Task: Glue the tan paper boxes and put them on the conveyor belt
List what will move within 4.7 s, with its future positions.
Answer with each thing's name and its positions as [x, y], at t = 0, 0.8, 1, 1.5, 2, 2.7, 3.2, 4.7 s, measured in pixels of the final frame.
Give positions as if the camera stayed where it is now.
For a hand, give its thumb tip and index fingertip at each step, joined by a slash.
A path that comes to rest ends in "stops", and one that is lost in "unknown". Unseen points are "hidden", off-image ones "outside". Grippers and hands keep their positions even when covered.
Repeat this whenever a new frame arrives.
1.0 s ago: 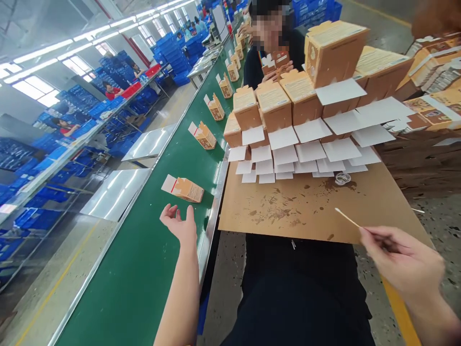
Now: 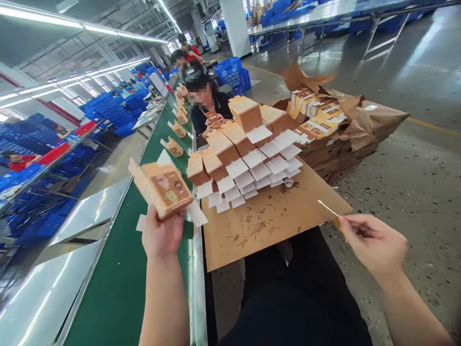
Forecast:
cotton glue swab: [330, 210] [294, 184] [265, 228] [262, 238] [266, 220] [282, 228] [285, 220] [262, 243]
tan paper box: hidden [219, 240] [220, 225] [218, 224] [229, 226] [216, 245] [171, 198] [171, 198]
tan paper box: [197, 167] [197, 167] [197, 167] [197, 167] [197, 167] [197, 167] [197, 167] [219, 226]
right hand: [335, 216]/[339, 221] [295, 190]/[297, 194] [276, 226]/[277, 233] [268, 237]/[271, 245] [272, 221]/[273, 226] [290, 228]/[293, 236] [290, 222]/[294, 228] [273, 242]/[274, 251]

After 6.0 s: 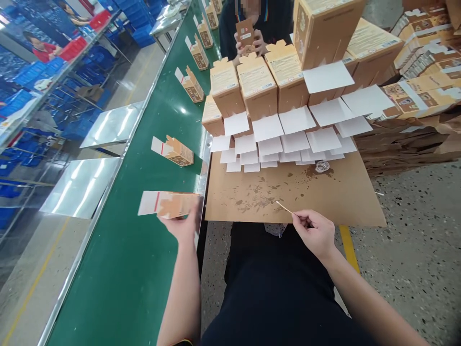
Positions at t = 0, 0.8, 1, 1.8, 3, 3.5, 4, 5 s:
cotton glue swab: [285, 209] [297, 202] [303, 202] [326, 169] [283, 216] [280, 217] [294, 208] [327, 195]
tan paper box: [176, 205] [185, 142] stops
tan paper box: [214, 115] hidden hidden [229, 193] [243, 205] [244, 202] [182, 201] [137, 182]
right hand: [294, 213]/[292, 220] [305, 208]/[303, 214] [311, 209]/[308, 214] [328, 170]/[334, 178] [292, 221]/[289, 228] [289, 222]/[288, 229] [301, 213]/[301, 220] [334, 204]/[334, 207]

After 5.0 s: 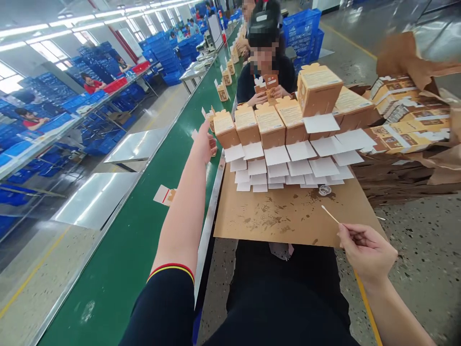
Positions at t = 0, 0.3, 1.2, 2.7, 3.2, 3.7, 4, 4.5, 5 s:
cotton glue swab: [331, 216] [343, 214] [272, 235] [300, 223] [315, 215] [338, 203] [331, 194] [288, 223] [274, 230]
tan paper box: [225, 129] [233, 161] [243, 207] [180, 209] [206, 186] stops
tan paper box: hidden hidden hidden [226, 124] [226, 124] [199, 127] [224, 196] [235, 208] [238, 207]
right hand: [339, 225]/[339, 228] [350, 222]/[349, 226] [283, 240]/[283, 248] [308, 228]/[308, 235] [324, 223]/[322, 226] [346, 211]/[345, 217] [336, 199]/[337, 202] [301, 229]/[298, 234] [281, 236]/[280, 243]

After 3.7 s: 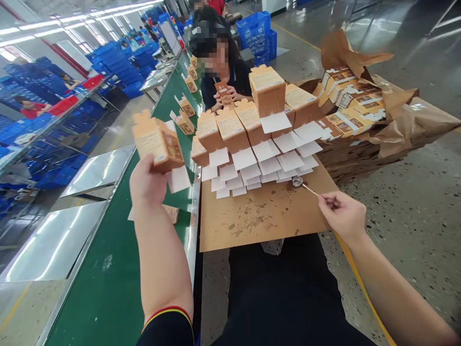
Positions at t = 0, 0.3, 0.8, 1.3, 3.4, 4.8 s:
cotton glue swab: [311, 190] [305, 183] [271, 220] [260, 230] [306, 212] [266, 222]
tan paper box: [158, 143] [202, 208] [217, 216] [220, 214] [165, 184] [165, 184]
tan paper box: [200, 151] [200, 151] [200, 151] [200, 151] [192, 168] [227, 225]
left hand: [157, 151]/[158, 148] [206, 221]/[202, 205] [231, 225]/[217, 216] [233, 223]/[217, 215] [190, 174]/[190, 175] [241, 231]/[218, 226]
right hand: [318, 197]/[319, 202] [310, 187]/[311, 189] [283, 223]/[281, 229] [268, 233]/[268, 241] [313, 217]/[314, 222] [274, 226]/[274, 233]

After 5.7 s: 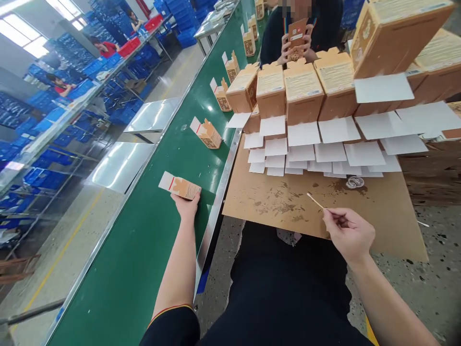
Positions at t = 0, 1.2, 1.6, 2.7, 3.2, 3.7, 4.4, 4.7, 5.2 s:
cotton glue swab: [317, 203] [381, 197] [357, 185] [293, 207] [311, 219] [322, 210] [346, 213] [351, 211] [361, 188]
tan paper box: [184, 188] hidden [221, 109] stops
tan paper box: [243, 89] hidden [235, 183] [254, 192] [266, 200] [188, 193] [210, 130] stops
tan paper box: hidden [248, 113] [248, 113] [248, 113] [248, 113] [248, 113] [245, 113] [234, 115] [244, 189]
right hand: [320, 209]/[321, 212] [389, 210]/[387, 214] [361, 186]/[366, 195] [300, 214]/[298, 220] [320, 226]/[319, 235] [330, 217]/[327, 224] [354, 222]/[352, 226] [359, 221]/[356, 226] [364, 193]/[367, 197]

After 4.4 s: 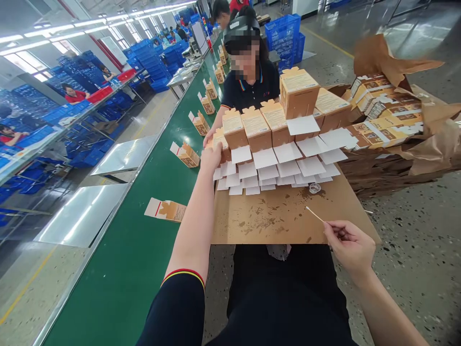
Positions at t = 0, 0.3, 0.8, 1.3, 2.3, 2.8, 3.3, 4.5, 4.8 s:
cotton glue swab: [316, 215] [319, 213] [323, 192] [274, 227] [287, 227] [293, 216] [304, 212] [288, 215] [266, 238]
tan paper box: [218, 145] [209, 149] [227, 212] [231, 208] [245, 218] [166, 227] [179, 192] stops
tan paper box: hidden hidden hidden hidden hidden [220, 149] hidden [233, 210] [234, 209]
left hand: [222, 142]/[218, 144] [206, 151]/[205, 155] [235, 223]/[227, 210] [242, 215]/[229, 209] [254, 228]/[234, 220] [180, 229]/[153, 234] unknown
right hand: [323, 222]/[324, 226] [326, 220]/[327, 225] [326, 196]/[328, 199] [285, 234]/[284, 240] [294, 232]/[295, 239] [300, 222]/[301, 227] [312, 219]/[312, 223] [298, 222]/[297, 226] [273, 240]/[273, 249]

